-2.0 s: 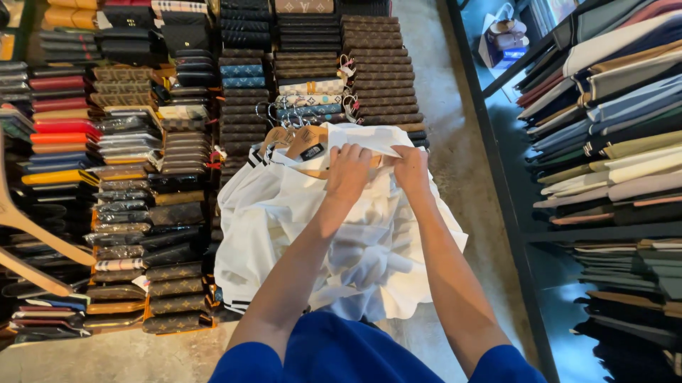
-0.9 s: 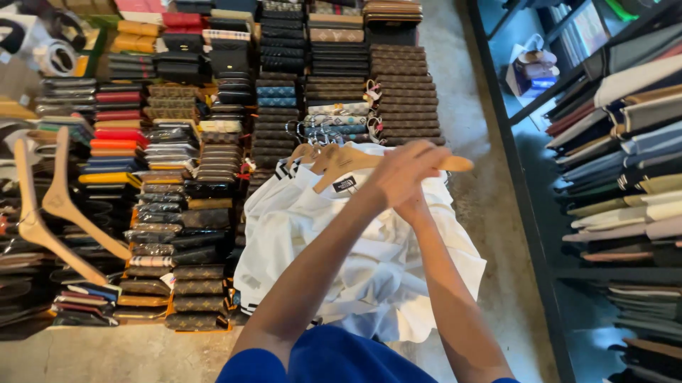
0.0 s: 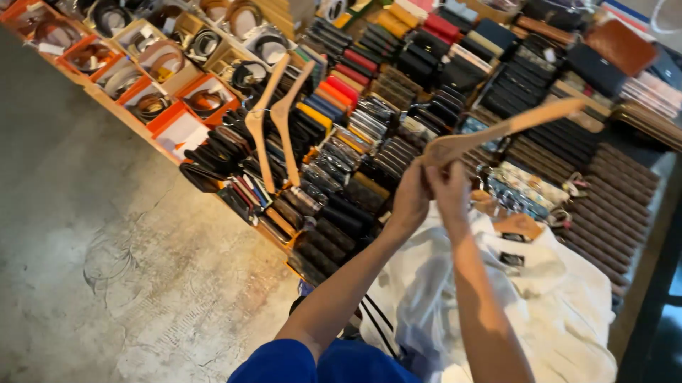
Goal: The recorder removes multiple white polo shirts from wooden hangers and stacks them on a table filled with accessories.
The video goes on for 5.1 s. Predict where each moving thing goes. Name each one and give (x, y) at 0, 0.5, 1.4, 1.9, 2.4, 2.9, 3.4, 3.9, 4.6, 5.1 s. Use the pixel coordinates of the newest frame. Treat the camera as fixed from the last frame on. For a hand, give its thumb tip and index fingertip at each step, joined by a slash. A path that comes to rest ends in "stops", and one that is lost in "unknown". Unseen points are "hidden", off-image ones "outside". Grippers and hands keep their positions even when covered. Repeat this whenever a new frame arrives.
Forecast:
wooden hanger: (442, 149) (295, 137) (327, 128) stops
wooden hanger: (519, 226) (519, 226) (519, 226) (519, 226) (519, 226) (519, 226) (519, 226) (519, 226) (519, 226) (528, 238)
white polo shirt: (501, 314) (501, 314) (501, 314) (482, 325) (461, 333) (461, 333) (461, 333) (461, 333) (461, 333) hidden
white polo shirt with black label: (554, 261) (554, 261) (554, 261) (554, 261) (510, 295) (508, 292) (509, 292) (506, 292) (518, 289) (505, 289)
left hand: (424, 167)/(432, 163) (303, 161)/(288, 150) (493, 214)/(498, 204) (500, 272)/(503, 270) (488, 249)/(491, 244) (503, 260)/(506, 258) (513, 252)/(508, 255) (514, 250)/(509, 251) (506, 261)/(499, 261) (516, 253)/(513, 227)
right hand: (426, 168)/(439, 166) (314, 158)/(315, 149) (493, 213)/(493, 199) (537, 268)/(531, 270) (509, 276)/(502, 275) (515, 259)/(509, 263) (521, 258)/(514, 261) (515, 254)/(510, 259) (547, 248)/(571, 251) (536, 260)/(545, 246)

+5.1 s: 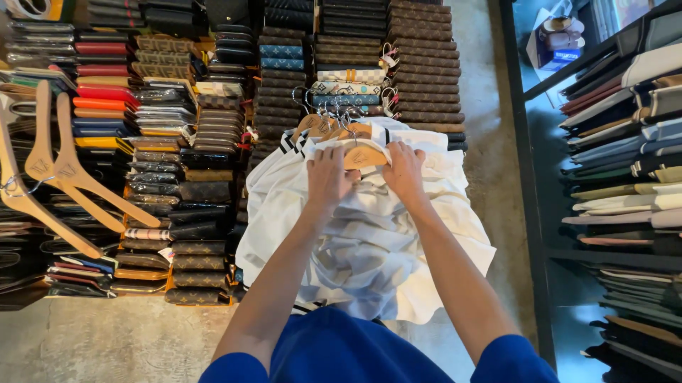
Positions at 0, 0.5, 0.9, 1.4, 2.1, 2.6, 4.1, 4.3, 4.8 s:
wooden hanger: (363, 155) (380, 124) (346, 153) (376, 161) (367, 151) (421, 138) (61, 193) (52, 181) (52, 181)
white polo shirt with black label: (368, 218) (381, 208) (371, 225) (387, 232) (389, 238) stops
left hand: (361, 175)/(345, 154) (382, 126)/(371, 116) (339, 158)/(336, 149) (392, 168)/(391, 156) (408, 161)/(411, 144) (420, 157)/(409, 123) (72, 219)/(64, 211) (101, 210)/(74, 202) (246, 177)/(237, 160)
right hand: (386, 166)/(386, 149) (405, 140)/(406, 111) (417, 155)/(417, 147) (418, 162)/(417, 157) (409, 169)/(414, 157) (440, 137)/(451, 129) (81, 220)/(76, 198) (101, 210)/(89, 190) (245, 175)/(238, 158)

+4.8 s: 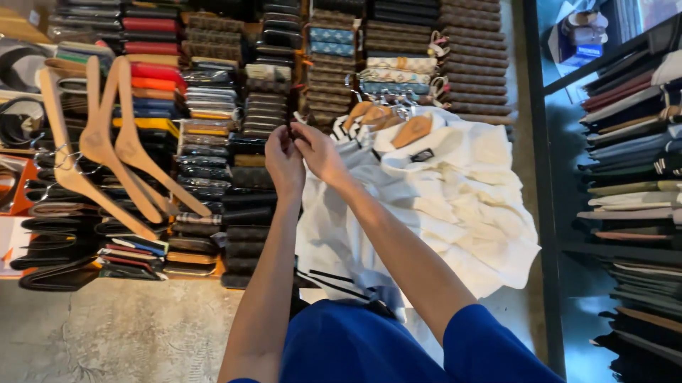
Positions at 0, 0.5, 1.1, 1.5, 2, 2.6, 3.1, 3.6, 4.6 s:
wooden hanger: (412, 130) (412, 130) (412, 130) (412, 130) (412, 130) (412, 130) (411, 124) (421, 129) (416, 144)
white polo shirt with black label: (437, 213) (423, 219) (415, 241) (415, 241) (415, 241) (415, 241) hidden hidden hidden
white polo shirt with black-striped collar: (453, 144) (453, 144) (438, 174) (428, 194) (423, 196) (417, 191) (418, 192) (425, 198) (441, 206)
left hand: (296, 145)/(288, 127) (382, 145)/(374, 128) (397, 154)/(402, 154) (405, 164)/(403, 165) (414, 159)/(413, 163) (412, 152)/(409, 154) (403, 141)/(396, 122) (423, 142)/(417, 123) (448, 152)/(453, 138)
right hand: (296, 141)/(290, 124) (389, 136)/(386, 130) (419, 180)/(421, 184) (421, 186)/(428, 191) (418, 159)/(419, 166) (421, 162)/(422, 166) (419, 146)/(425, 126) (437, 140)/(434, 122) (483, 142)/(474, 127)

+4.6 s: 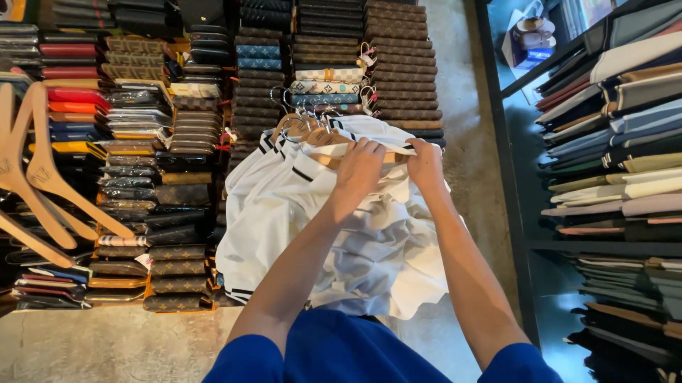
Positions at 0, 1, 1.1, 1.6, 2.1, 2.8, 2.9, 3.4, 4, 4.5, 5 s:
wooden hanger: (343, 161) (349, 165) (353, 163) (360, 137) (314, 123) (48, 187) (18, 196) outside outside stops
white polo shirt with black-striped collar: (373, 223) (374, 228) (374, 227) (335, 245) (335, 245) (335, 245) (335, 245) (335, 245) (335, 245) (368, 222) (362, 235)
left hand: (378, 166)/(381, 153) (376, 171)/(374, 160) (378, 171)/(376, 158) (441, 155)/(451, 147) (302, 164)/(294, 141) (99, 206)/(95, 201) (75, 211)/(80, 206) (53, 206)/(15, 197) (250, 179)/(244, 162) (364, 256)/(357, 200) (333, 200)/(335, 198)
right hand: (415, 154)/(405, 140) (410, 162)/(410, 146) (408, 163)/(410, 145) (393, 135)/(406, 120) (348, 107)/(353, 98) (94, 213)/(101, 184) (80, 215)/(91, 189) (72, 210)/(73, 189) (242, 186)/(235, 168) (363, 241)/(365, 190) (354, 206)/(350, 197)

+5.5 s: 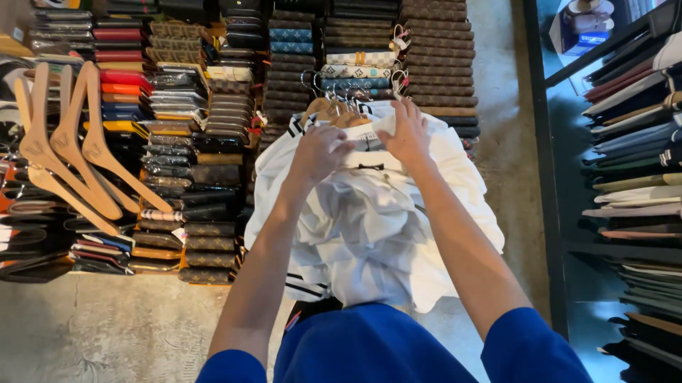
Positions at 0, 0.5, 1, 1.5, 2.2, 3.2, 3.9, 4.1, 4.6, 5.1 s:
wooden hanger: (352, 120) (352, 120) (352, 120) (352, 120) (352, 120) (352, 120) (364, 136) (366, 146) (365, 136) (364, 136)
white polo shirt with black-striped collar: (368, 213) (365, 207) (378, 238) (378, 238) (378, 238) (378, 238) (378, 238) (378, 238) hidden hidden
white polo shirt with black trim: (378, 112) (378, 112) (397, 175) (401, 178) (394, 184) (381, 192) (381, 191) (378, 194) (394, 195) (390, 194)
left hand: (354, 145)/(344, 138) (355, 164)/(357, 164) (353, 153)/(356, 154) (364, 149)/(359, 153) (369, 160)/(367, 158) (371, 151)/(370, 157) (361, 160)/(358, 164) (351, 161)/(338, 147) (397, 147)/(396, 149) (361, 141)/(357, 135)
right hand: (379, 136)/(393, 104) (385, 165)/(377, 155) (383, 186)/(377, 183) (390, 189)/(379, 183) (378, 156)/(378, 164) (378, 162)/(381, 170) (381, 152)/(378, 132) (388, 155)/(387, 147) (385, 150)/(382, 143) (416, 147)/(405, 127)

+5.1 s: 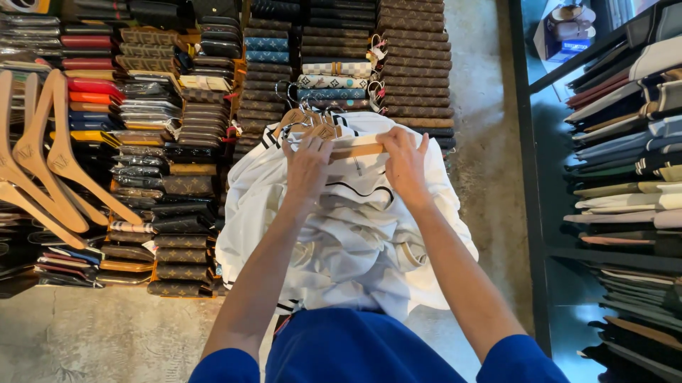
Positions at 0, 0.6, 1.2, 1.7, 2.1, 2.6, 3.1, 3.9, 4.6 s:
wooden hanger: (336, 152) (328, 150) (340, 157) (340, 136) (383, 113) (249, 94) (104, 136) (56, 140) (56, 140)
white polo shirt with black trim: (357, 213) (359, 216) (361, 220) (321, 214) (321, 214) (321, 214) (321, 214) (321, 214) (326, 208)
left hand: (334, 156)/(330, 150) (365, 153)/(366, 153) (357, 156)/(366, 154) (404, 158)/(412, 152) (385, 147)/(373, 116) (236, 150)/(231, 136) (102, 185)/(81, 175) (173, 137)/(154, 124) (295, 192)/(306, 171)
right hand: (389, 162)/(378, 142) (396, 160)/(394, 146) (397, 167)/(389, 151) (370, 157)/(377, 150) (406, 117)/(409, 109) (212, 142)/(219, 126) (76, 177)/(77, 157) (160, 140)/(150, 118) (331, 153)/(333, 132)

